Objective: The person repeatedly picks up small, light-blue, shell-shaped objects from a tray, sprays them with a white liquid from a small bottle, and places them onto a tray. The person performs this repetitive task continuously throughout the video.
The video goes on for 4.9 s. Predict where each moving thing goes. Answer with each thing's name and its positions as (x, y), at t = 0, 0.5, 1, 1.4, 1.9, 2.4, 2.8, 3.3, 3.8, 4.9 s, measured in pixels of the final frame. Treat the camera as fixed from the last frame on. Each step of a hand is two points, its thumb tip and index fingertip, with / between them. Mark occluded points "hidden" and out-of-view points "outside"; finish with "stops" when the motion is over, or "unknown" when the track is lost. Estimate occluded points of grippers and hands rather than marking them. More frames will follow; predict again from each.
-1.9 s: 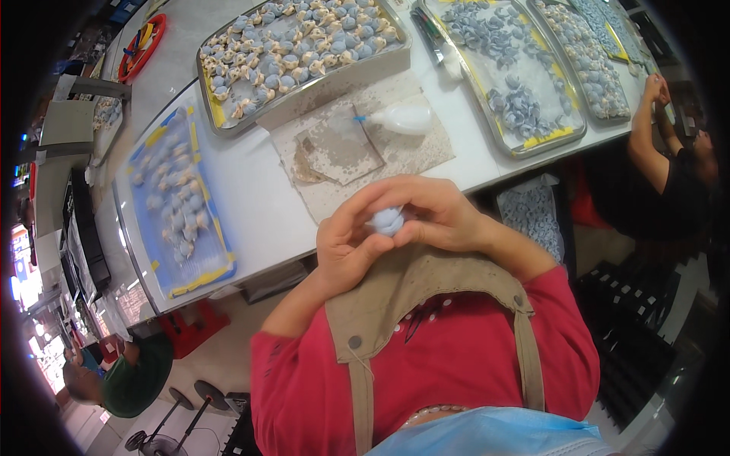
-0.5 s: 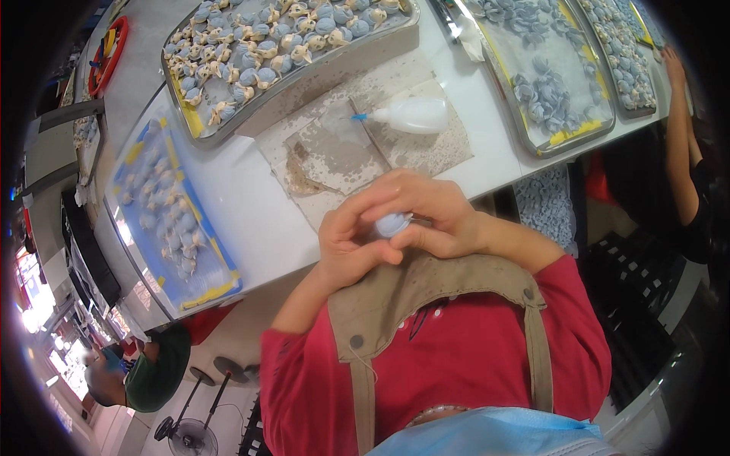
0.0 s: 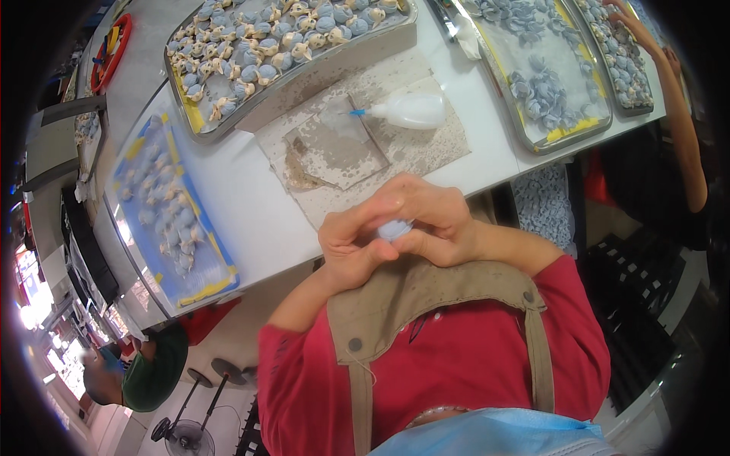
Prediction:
white glue bottle with blue nozzle: (412, 111) (412, 111) (412, 111) (412, 111) (412, 111) (412, 111) (412, 111) (408, 112) (455, 139) (466, 193)
small blue and cream figurine: (394, 229) (394, 215) (391, 219) (392, 217) (399, 209) (345, 199) hidden hidden hidden hidden
small blue and cream figurine: hidden hidden hidden hidden hidden hidden hidden (191, 94) (377, 174) (378, 182)
left hand: (388, 269)/(390, 205) (381, 226)/(373, 168) (412, 247)/(390, 173) (405, 241)/(394, 173) (381, 210)/(389, 164) (333, 211)/(317, 169) (156, 178)/(150, 169) (201, 93)/(201, 76) (367, 183)/(361, 149) (380, 195)/(370, 164)
right hand: (394, 244)/(377, 219) (394, 235)/(378, 198) (394, 231)/(379, 207) (395, 228)/(386, 204) (395, 234)/(389, 195) (388, 224)/(381, 178) (438, 118)/(438, 97) (426, 127)/(428, 93) (456, 150)/(465, 124) (447, 192)/(473, 169)

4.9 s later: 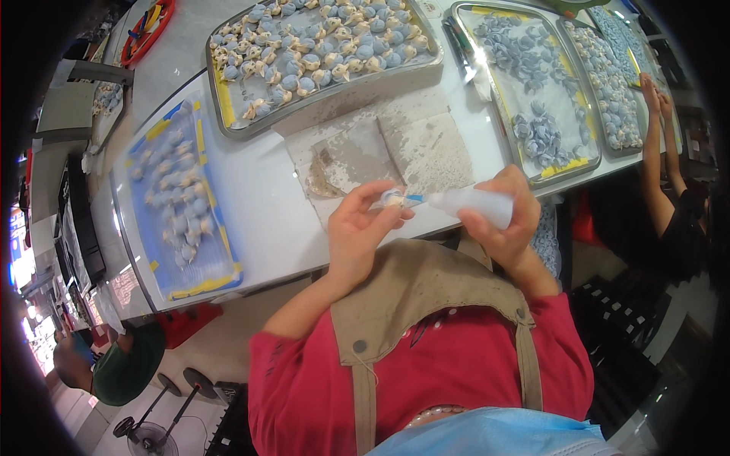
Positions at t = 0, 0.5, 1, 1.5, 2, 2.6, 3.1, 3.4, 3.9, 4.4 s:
white glue bottle with blue nozzle: (477, 206) (472, 202) (442, 152) (429, 137) stops
small blue and cream figurine: (395, 198) (393, 200) (393, 210) (418, 209) (418, 190) (405, 194) (407, 198) (407, 196) (405, 201) (417, 218)
light-blue shell-shaped piece: hidden hidden hidden hidden (453, 179) (409, 191) (410, 196) (408, 194) (406, 200) (418, 218)
left hand: (395, 210)/(388, 183) (394, 207)/(389, 184) (384, 212)/(392, 190) (416, 218)/(417, 191) (419, 210)/(414, 173) (409, 209)/(406, 174) (408, 208)/(410, 180) (410, 209)/(410, 178) (407, 214)/(409, 185) (416, 232)/(424, 204)
right hand: (457, 210)/(480, 192) (456, 205)/(477, 189) (447, 151)/(454, 143) (525, 117)/(530, 113) (465, 178)/(462, 159) (425, 206)/(426, 194) (426, 208)/(428, 200) (422, 204)/(426, 196) (420, 211)/(424, 200) (420, 236)/(401, 190)

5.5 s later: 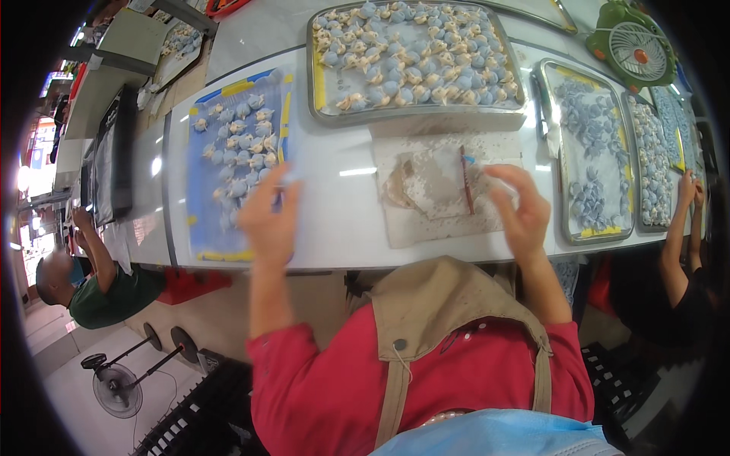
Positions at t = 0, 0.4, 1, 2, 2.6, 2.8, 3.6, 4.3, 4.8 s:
white glue bottle with blue nozzle: (500, 177) (500, 177) (504, 181) (532, 246) (535, 243) (533, 240) (506, 172) stops
small blue and cream figurine: (351, 103) (352, 101) (420, 167) (458, 223) (460, 221) (459, 221) (458, 220) (477, 224) (469, 226)
light-blue shell-shaped piece: hidden hidden hidden hidden hidden hidden hidden (523, 219) (472, 223)
left hand: (303, 184)/(296, 164) (336, 109)/(342, 88) (419, 179)/(414, 151) (465, 238)/(461, 210) (466, 233)/(459, 207) (465, 232)/(459, 207) (463, 234)/(459, 206) (479, 239)/(481, 209) (469, 232)/(472, 208)
right hand: (494, 192)/(496, 172) (524, 178)/(529, 162) (505, 198)/(518, 177) (512, 247)/(537, 234) (517, 242)/(540, 231) (515, 241)/(538, 230) (562, 184)/(564, 180) (526, 224)/(525, 200) (493, 243)/(497, 223)

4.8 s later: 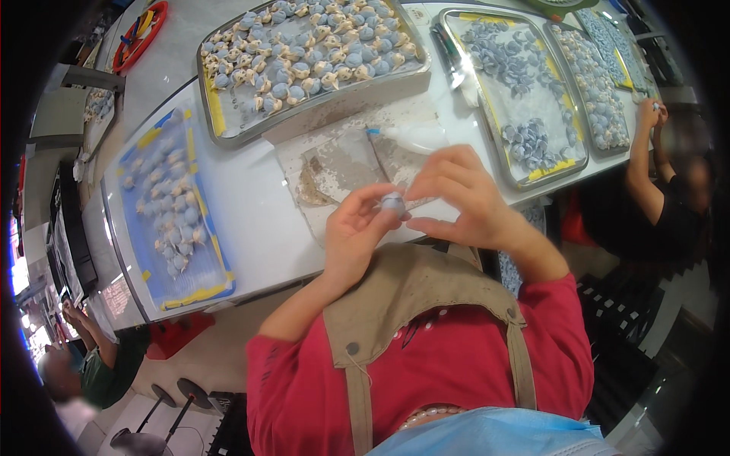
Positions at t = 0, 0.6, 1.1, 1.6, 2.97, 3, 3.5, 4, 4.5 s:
white glue bottle with blue nozzle: (416, 138) (416, 138) (416, 138) (416, 138) (416, 138) (416, 138) (417, 143) (460, 169) (472, 203)
small blue and cream figurine: hidden hidden hidden hidden hidden hidden (234, 96) (383, 195) (385, 200)
left hand: (393, 213)/(391, 186) (397, 212)/(396, 183) (397, 214)/(394, 182) (393, 226)/(399, 200) (173, 208)/(166, 199) (179, 198)/(172, 189) (244, 98)/(239, 83) (381, 198)/(376, 171) (392, 213)/(385, 181)
right hand: (420, 217)/(413, 196) (415, 213)/(415, 207) (411, 213)/(412, 185) (403, 226)/(396, 193) (435, 143)/(439, 117) (435, 142)/(439, 117) (422, 157)/(431, 136) (458, 173)/(466, 153) (459, 208)/(478, 186)

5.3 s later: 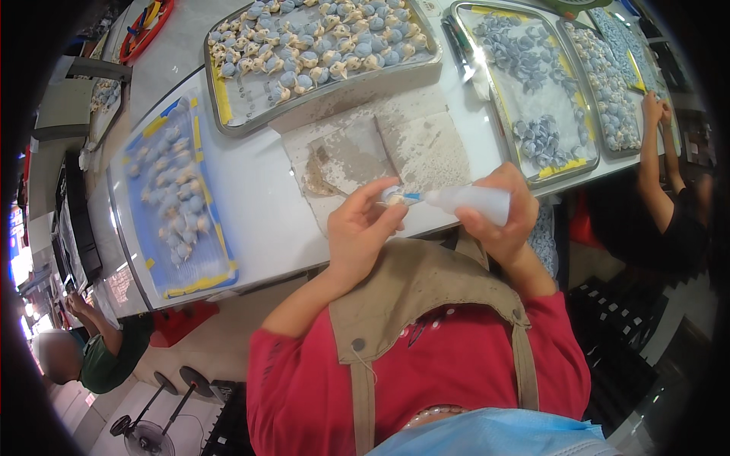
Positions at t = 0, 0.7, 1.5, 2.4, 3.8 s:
white glue bottle with blue nozzle: (474, 203) (478, 173) (426, 130) stops
small blue and cream figurine: (394, 197) (385, 195) (408, 202) (399, 192) (421, 228)
light-blue shell-shaped piece: hidden hidden (540, 94) (405, 196) (422, 229)
left hand: (400, 209)/(394, 181) (385, 200)/(386, 180) (406, 206)/(407, 183) (402, 207)/(397, 169) (420, 240)/(428, 215)
right hand: (455, 210)/(479, 188) (465, 171)/(483, 156) (535, 93)/(536, 81) (418, 205)/(419, 185) (424, 243)/(406, 203)

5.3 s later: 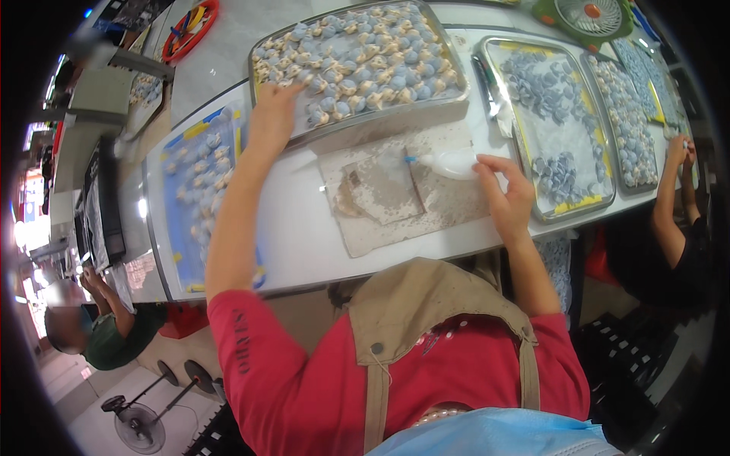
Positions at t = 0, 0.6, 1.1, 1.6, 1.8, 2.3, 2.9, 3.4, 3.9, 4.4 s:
white glue bottle with blue nozzle: (452, 164) (471, 178) (495, 232) (482, 240) (487, 237) (487, 233) (446, 170) (450, 158) stops
small blue and cream figurine: hidden (418, 217) (417, 221) (416, 225) (416, 227) (414, 225) (418, 244) (428, 234) (433, 213) (424, 222)
light-blue shell-shaped piece: hidden hidden hidden hidden hidden hidden hidden hidden (441, 229) (425, 220)
left hand: (293, 103)/(295, 86) (412, 225)/(416, 200) (419, 231)/(416, 206) (420, 236)/(416, 212) (418, 235)/(413, 212) (416, 231)/(410, 210) (408, 246)/(416, 222) (421, 240)/(426, 217) (438, 236)/(435, 197) (434, 240)/(429, 204)
right hand: (482, 170)/(483, 156) (466, 193)/(474, 174) (482, 236)/(503, 216) (465, 243)/(491, 227) (470, 241)/(494, 226) (471, 237)/(495, 222) (462, 166)/(468, 160) (549, 117)/(551, 106) (457, 230)/(455, 217) (443, 238)/(442, 223)

